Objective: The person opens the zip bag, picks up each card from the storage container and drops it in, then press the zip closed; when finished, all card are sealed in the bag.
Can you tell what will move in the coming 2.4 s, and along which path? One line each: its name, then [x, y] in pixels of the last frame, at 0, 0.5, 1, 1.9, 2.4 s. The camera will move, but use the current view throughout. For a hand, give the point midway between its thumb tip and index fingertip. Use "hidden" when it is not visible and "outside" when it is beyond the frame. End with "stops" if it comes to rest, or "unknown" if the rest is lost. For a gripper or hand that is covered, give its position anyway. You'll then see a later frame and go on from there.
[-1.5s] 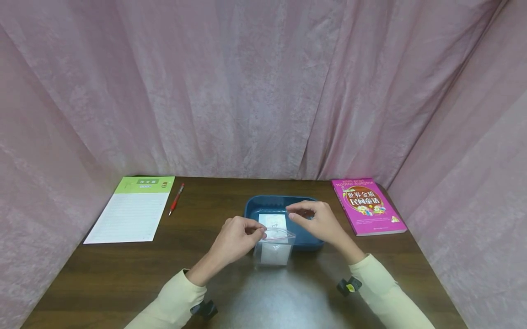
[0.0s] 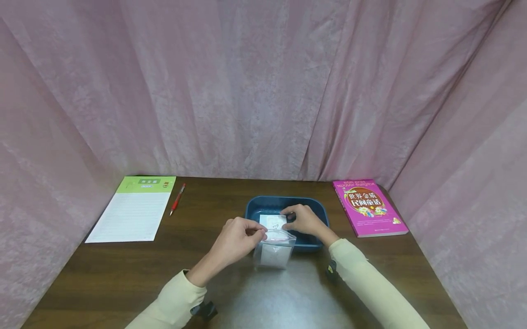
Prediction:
right hand: [278, 220] [279, 221] [280, 220] [283, 215] [286, 209]

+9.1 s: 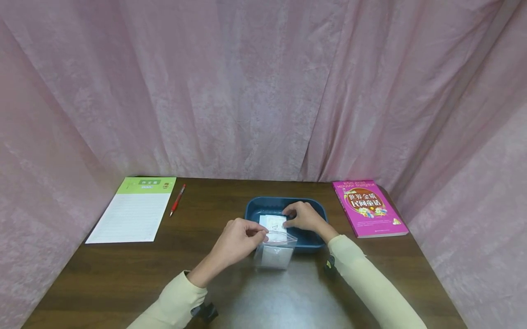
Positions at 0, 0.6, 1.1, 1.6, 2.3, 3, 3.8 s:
white paper card: [273, 226] [273, 226] [276, 224] [278, 223] [279, 219] [280, 213] [283, 207]
right hand: [280, 220] [279, 221] [280, 216] [282, 214] [284, 208] [286, 201] [289, 196]

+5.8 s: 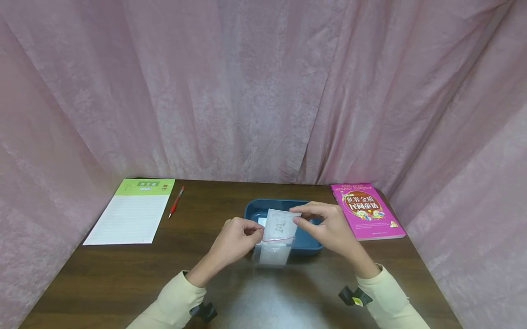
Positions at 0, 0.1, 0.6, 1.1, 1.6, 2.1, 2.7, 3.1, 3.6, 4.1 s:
white paper card: [280, 227] [280, 228] [276, 241] [275, 246] hidden hidden hidden hidden hidden hidden
right hand: [289, 216] [288, 217] [284, 225] [283, 228] [286, 221] [282, 213] [279, 217] [278, 219] [277, 221] [277, 223]

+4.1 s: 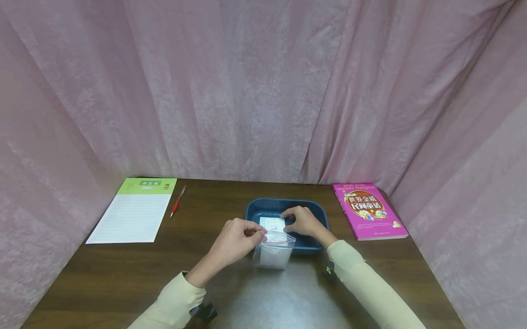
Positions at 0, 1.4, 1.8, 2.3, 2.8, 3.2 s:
white paper card: [273, 228] [275, 227] [278, 225] [281, 225] [282, 219] [286, 211]
right hand: [279, 223] [279, 221] [281, 217] [283, 215] [287, 206] [291, 199]

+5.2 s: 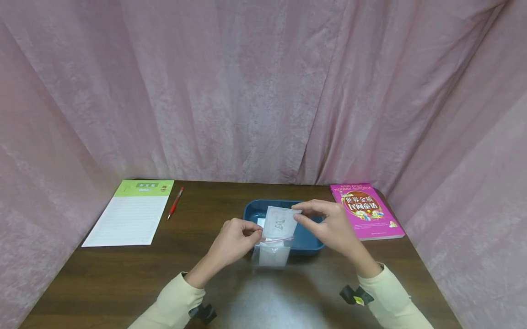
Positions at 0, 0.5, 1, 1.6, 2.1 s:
white paper card: hidden [277, 233] [275, 241] [274, 246] hidden

